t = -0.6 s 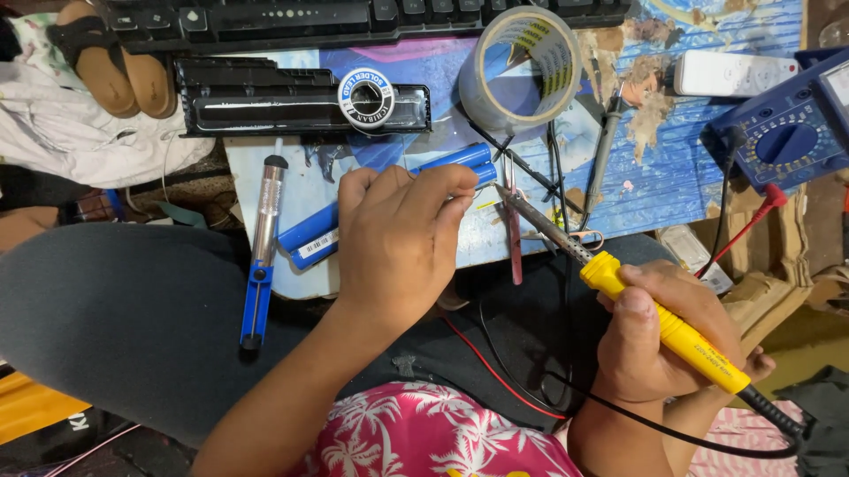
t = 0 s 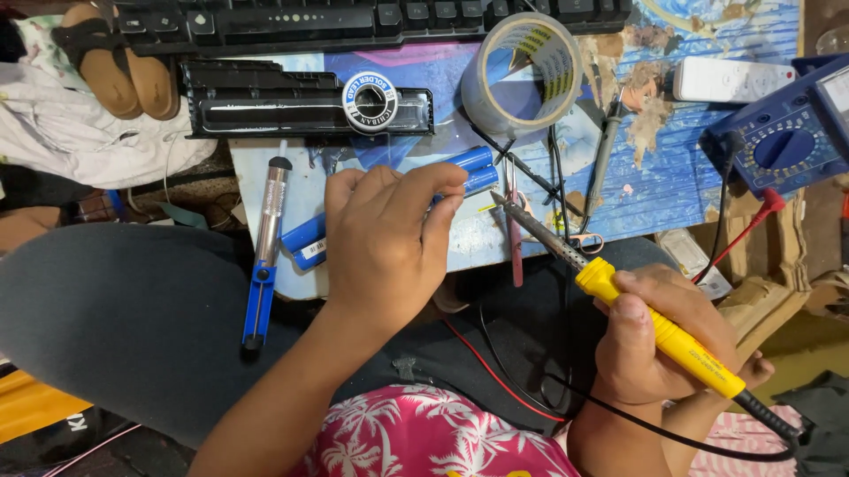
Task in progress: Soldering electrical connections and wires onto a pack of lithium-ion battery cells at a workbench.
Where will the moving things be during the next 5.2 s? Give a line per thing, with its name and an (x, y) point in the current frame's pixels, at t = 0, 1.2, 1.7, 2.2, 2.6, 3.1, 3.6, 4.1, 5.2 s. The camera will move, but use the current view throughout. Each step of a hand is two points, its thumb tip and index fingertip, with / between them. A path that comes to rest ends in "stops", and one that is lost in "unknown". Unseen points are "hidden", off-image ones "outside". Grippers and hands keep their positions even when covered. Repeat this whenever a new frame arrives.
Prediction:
yellow soldering iron: (630, 302) (658, 307) (643, 306) (633, 303) (629, 302) (633, 302) (630, 303) (624, 303) (639, 308)
spool of solder wire: (370, 102) (346, 64) stops
left hand: (451, 192)/(458, 184) (415, 218)/(415, 162) stops
right hand: (632, 296)/(624, 281) (668, 305)/(663, 282) (649, 300)/(641, 284) (635, 296)/(626, 280) (629, 298)/(622, 279) (634, 297)/(628, 282) (630, 298)/(624, 280) (628, 299)/(618, 281) (645, 303)/(637, 288)

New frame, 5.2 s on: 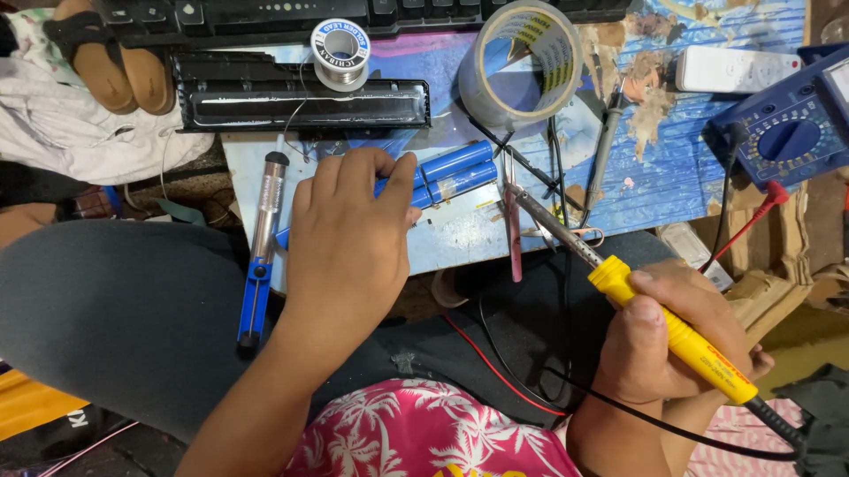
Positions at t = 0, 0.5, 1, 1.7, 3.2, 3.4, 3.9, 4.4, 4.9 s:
yellow soldering iron: (641, 303) (603, 331) (575, 323) (566, 319) (591, 292) (593, 292) (595, 291) (593, 292) (588, 292)
right hand: (646, 298)/(638, 283) (605, 331)/(596, 310) (572, 335)/(566, 307) (561, 331)/(555, 302) (587, 298)/(578, 275) (588, 295)/(581, 272) (589, 296)/(583, 271) (588, 297)/(581, 274) (583, 300)/(577, 276)

